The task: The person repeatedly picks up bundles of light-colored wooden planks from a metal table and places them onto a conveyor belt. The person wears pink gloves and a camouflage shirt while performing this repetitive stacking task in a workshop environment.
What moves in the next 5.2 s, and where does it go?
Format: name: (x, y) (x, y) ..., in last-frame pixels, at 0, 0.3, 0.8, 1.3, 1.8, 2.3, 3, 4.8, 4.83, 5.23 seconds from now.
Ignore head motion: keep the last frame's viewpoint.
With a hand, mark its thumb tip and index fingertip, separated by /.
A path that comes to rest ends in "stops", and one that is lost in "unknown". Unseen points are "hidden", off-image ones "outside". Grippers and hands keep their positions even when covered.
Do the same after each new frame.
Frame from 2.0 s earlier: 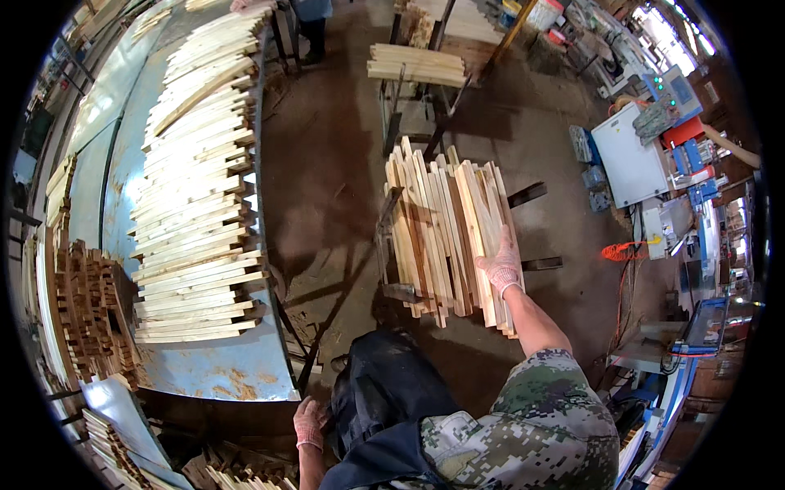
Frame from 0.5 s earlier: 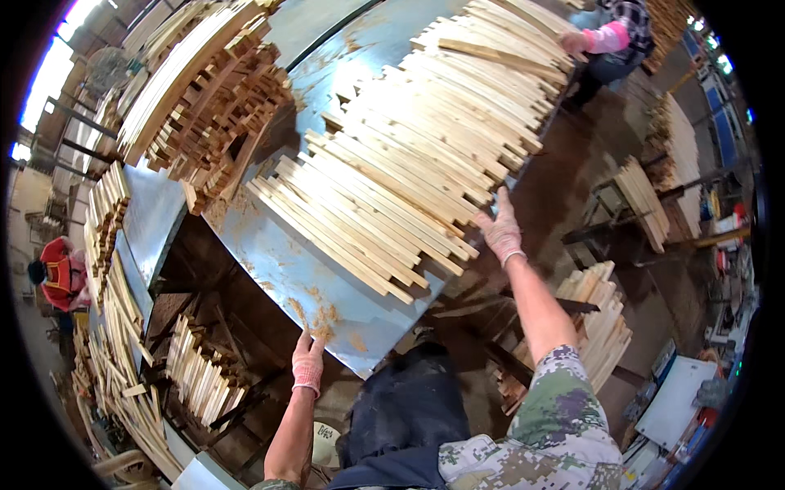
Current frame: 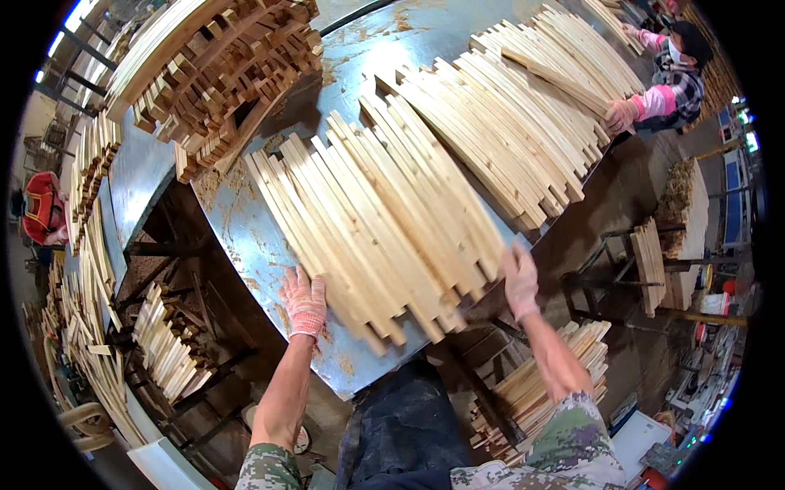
wide bundle of pale wooden planks: (374, 223) (366, 235) (361, 233) (346, 299) (230, 428) outside outside hidden hidden hidden
left hand: (321, 279)/(297, 268) (295, 273)/(272, 259) (302, 266)/(295, 256) (310, 334)/(304, 313) (241, 478)/(229, 455) outside outside outside outside/(263, 486) (249, 438)/(247, 423)
right hand: (506, 254)/(515, 243) (475, 230)/(483, 210) (444, 225)/(444, 213) (458, 283)/(453, 269) (301, 396)/(289, 359) outside outside (304, 467)/(307, 454) (308, 458)/(314, 449) (363, 418)/(371, 422)

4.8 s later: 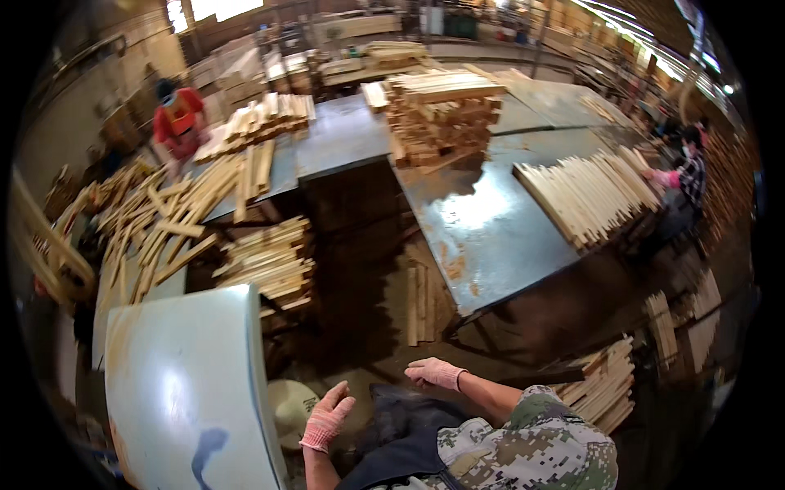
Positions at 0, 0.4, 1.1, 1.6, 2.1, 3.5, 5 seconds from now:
medium bundle of pale wooden planks: (559, 203) (559, 203) (559, 203) (554, 210) (535, 212) (396, 255) (183, 449)
left hand: (348, 399)/(342, 385) (351, 340)/(347, 335) (441, 290)/(436, 293) (511, 242)/(503, 238) (511, 219)/(498, 213) (405, 290)/(367, 293) outside
right hand: (406, 371)/(407, 373) (452, 364)/(455, 372) (571, 259)/(588, 259) (595, 228)/(607, 226) (570, 230)/(572, 237) (438, 221)/(449, 229) (169, 426)/(176, 404)

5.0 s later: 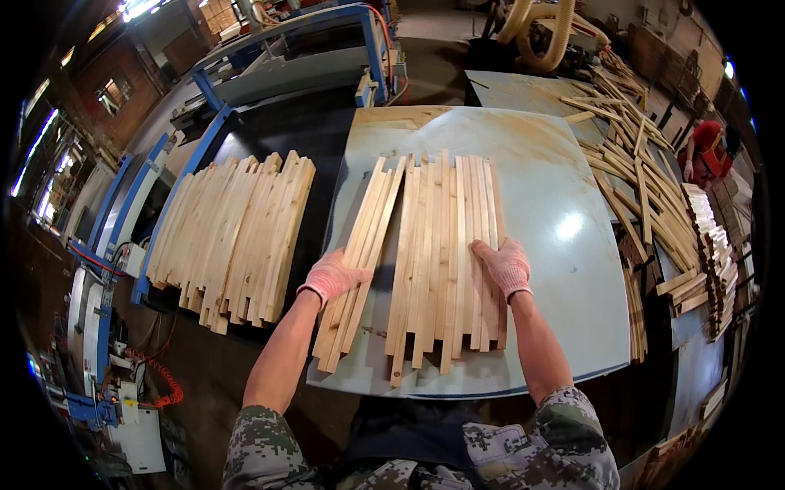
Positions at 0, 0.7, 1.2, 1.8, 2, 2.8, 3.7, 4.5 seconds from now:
wide bundle of pale wooden planks: (251, 239) (251, 239) (268, 247) (279, 237) (279, 237) (279, 237) hidden hidden
medium bundle of pale wooden planks: (444, 257) (447, 260) (443, 253) (462, 254) (430, 289) (419, 357) hidden hidden
few pale wooden planks: (361, 255) (308, 237) (328, 246) (328, 246) (328, 246) hidden hidden hidden
left hand: (369, 275)/(350, 247) (316, 255)/(293, 228) (194, 265)/(170, 252) (143, 258)/(131, 249) (144, 271)/(142, 261) (404, 481)/(417, 471) (604, 450)/(604, 439) (654, 413)/(648, 405)
right hand: (475, 245)/(500, 249) (479, 246)/(497, 250) (439, 270)/(470, 234) (446, 286)/(459, 256) (409, 308)/(433, 282) outside outside (643, 440)/(637, 442)

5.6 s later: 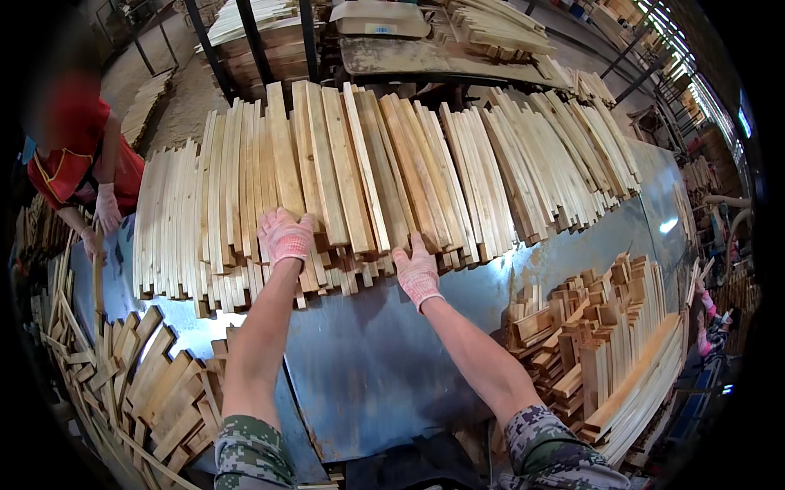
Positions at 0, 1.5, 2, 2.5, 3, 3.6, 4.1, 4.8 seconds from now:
narrow bundle of wooden planks: (341, 169) (355, 221) (365, 237) (389, 281) (692, 355) (663, 378) (659, 370) (648, 355)
left hand: (307, 219)/(280, 211) (357, 304)/(329, 279) (345, 281)/(343, 278) (379, 333)/(369, 314) (566, 364)/(566, 323) (622, 332)/(606, 325) (629, 318)/(628, 308) (644, 342)/(632, 315)
right hand: (398, 249)/(417, 231) (372, 338)/(396, 290) (380, 275)/(389, 255) (393, 338)/(404, 310) (552, 371)/(585, 344) (632, 382)/(632, 371) (630, 385)/(635, 369) (641, 415)/(655, 389)

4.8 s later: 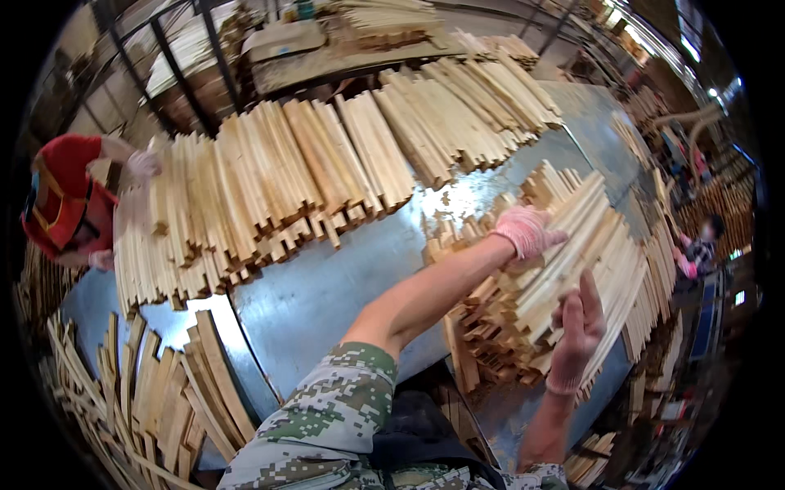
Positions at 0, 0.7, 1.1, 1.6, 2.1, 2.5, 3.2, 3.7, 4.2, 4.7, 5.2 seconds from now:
narrow bundle of wooden planks: (564, 245) (548, 227) (548, 227) (548, 227) (548, 227) (548, 227) hidden hidden hidden hidden hidden
wide bundle of tan wooden planks: hidden (286, 167) (272, 169) (269, 174) (274, 185) (308, 270) (324, 321) (291, 421) outside outside outside
left hand: (559, 235)/(541, 217) (253, 262)/(220, 261) (260, 259)/(215, 254) (273, 254)/(234, 249) (259, 228)/(226, 230) (270, 317)/(263, 321) (297, 356)/(288, 349) (315, 481)/(288, 468) outside outside outside
right hand: (569, 300)/(580, 271) (355, 200)/(375, 180) (330, 196)/(351, 179) (336, 178)/(355, 179) (331, 175)/(355, 164) (381, 259)/(393, 269) (401, 293)/(403, 301) (347, 366)/(349, 362) outside outside/(327, 488) (307, 481)/(316, 470)

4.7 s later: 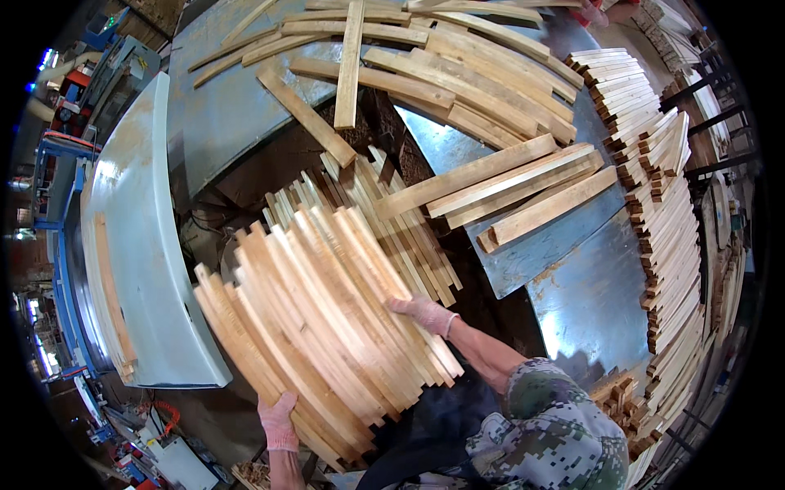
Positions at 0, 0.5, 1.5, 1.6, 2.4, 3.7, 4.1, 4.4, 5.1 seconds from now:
wide bundle of tan wooden planks: (329, 331) (349, 301) (357, 255) (358, 256) (358, 245) stops
single wooden plank: hidden hidden hidden hidden (288, 252) (298, 279) (302, 273) (299, 277) (295, 277)
left hand: (293, 390)/(277, 376) (304, 353)/(295, 339) (310, 281)/(304, 275) (310, 281)/(304, 275) (326, 271)/(307, 279) (300, 276)/(299, 280) (303, 273)/(303, 275) (300, 274)/(299, 278) (295, 274)/(288, 275)
right hand: (388, 301)/(388, 303) (412, 283)/(414, 287) (400, 243)/(427, 236) (398, 240)/(426, 234) (402, 244)/(425, 218) (405, 350)/(413, 335) (398, 350)/(405, 335) (391, 347)/(396, 330) (395, 353)/(400, 336)

